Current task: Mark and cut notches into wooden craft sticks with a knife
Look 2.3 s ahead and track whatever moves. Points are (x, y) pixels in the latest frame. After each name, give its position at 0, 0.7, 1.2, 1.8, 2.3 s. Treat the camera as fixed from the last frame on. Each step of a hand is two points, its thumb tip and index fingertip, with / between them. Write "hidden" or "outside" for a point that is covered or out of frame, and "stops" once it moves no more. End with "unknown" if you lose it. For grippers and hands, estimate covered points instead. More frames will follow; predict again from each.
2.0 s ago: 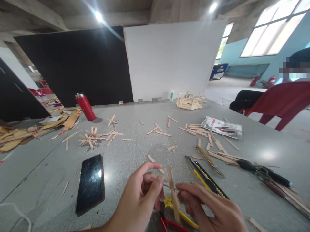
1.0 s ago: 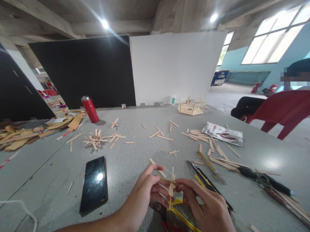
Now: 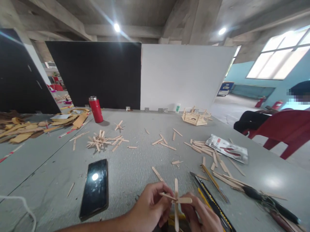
interlocked wooden craft stick cross: (177, 200) (179, 198) (183, 200) (185, 206) (184, 206)
left hand: (175, 193)/(171, 201) (178, 193)/(175, 203) (183, 199)/(183, 207) (185, 206)/(183, 211) (182, 205)/(180, 207)
right hand: (186, 202)/(182, 208) (186, 200)/(182, 208) (187, 204)/(184, 205) (187, 210)/(184, 220) (189, 209)/(185, 212)

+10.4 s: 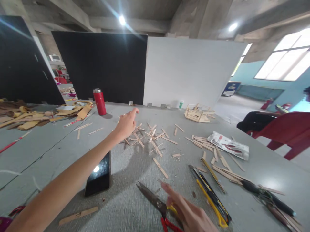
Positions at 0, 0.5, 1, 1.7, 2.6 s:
scissors with red and yellow handles: (161, 206) (161, 206) (161, 206) (165, 207) (143, 143)
flat wooden craft stick: hidden hidden hidden (190, 149) (175, 191)
left hand: (141, 120)/(139, 114) (145, 133)/(148, 134) (145, 135)/(147, 139) (169, 230)/(170, 212) (166, 188)/(168, 200)
right hand: (172, 209)/(162, 187) (186, 176)/(179, 171) (201, 143)/(202, 137) (194, 155)/(195, 156) (181, 191)/(178, 197)

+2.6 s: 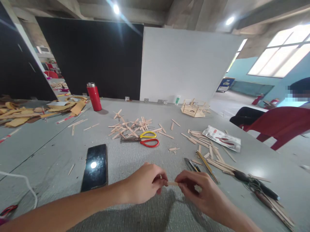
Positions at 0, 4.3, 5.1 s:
flat wooden craft stick: (172, 184) (156, 196) (157, 192)
left hand: (164, 181)/(165, 192) outside/(156, 207) (162, 217)/(158, 204)
right hand: (178, 183)/(175, 189) (159, 184)/(170, 195) (156, 175)/(165, 190)

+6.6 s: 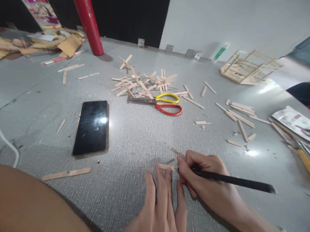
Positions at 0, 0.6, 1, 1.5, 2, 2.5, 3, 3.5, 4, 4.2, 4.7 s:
right hand: (176, 157)/(190, 181) (177, 159)/(192, 182) (176, 159)/(192, 183) (175, 157)/(191, 181) (176, 159)/(195, 180) (178, 158)/(195, 182) (179, 158)/(191, 183) (179, 158)/(193, 182) (175, 158)/(192, 182) (175, 158)/(194, 180) (179, 158)/(199, 179)

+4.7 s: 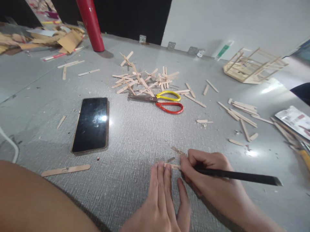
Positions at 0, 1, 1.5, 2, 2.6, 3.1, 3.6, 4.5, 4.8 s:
flat wooden craft stick: (174, 167) (185, 168) (194, 182) (176, 176) (182, 174) (186, 173) (179, 170) (178, 168) (177, 168)
black pen-style craft knife: (231, 175) (257, 170) (256, 172) (254, 174) (248, 174) (245, 175) (241, 188) (230, 177) (230, 177)
left hand: (178, 202)/(179, 182) (178, 183)/(182, 177) (185, 179)/(181, 179) (183, 203)/(177, 195) (169, 183)/(167, 182) (170, 179)/(172, 172) (191, 210)/(184, 185) (187, 204)/(185, 184) (187, 204)/(185, 184)
right hand: (180, 156)/(200, 178) (198, 142)/(210, 167) (202, 143)/(212, 165) (201, 143)/(205, 163) (198, 146)/(204, 165) (197, 146)/(204, 165) (186, 159)/(196, 177) (180, 156)/(193, 180) (180, 156)/(193, 180)

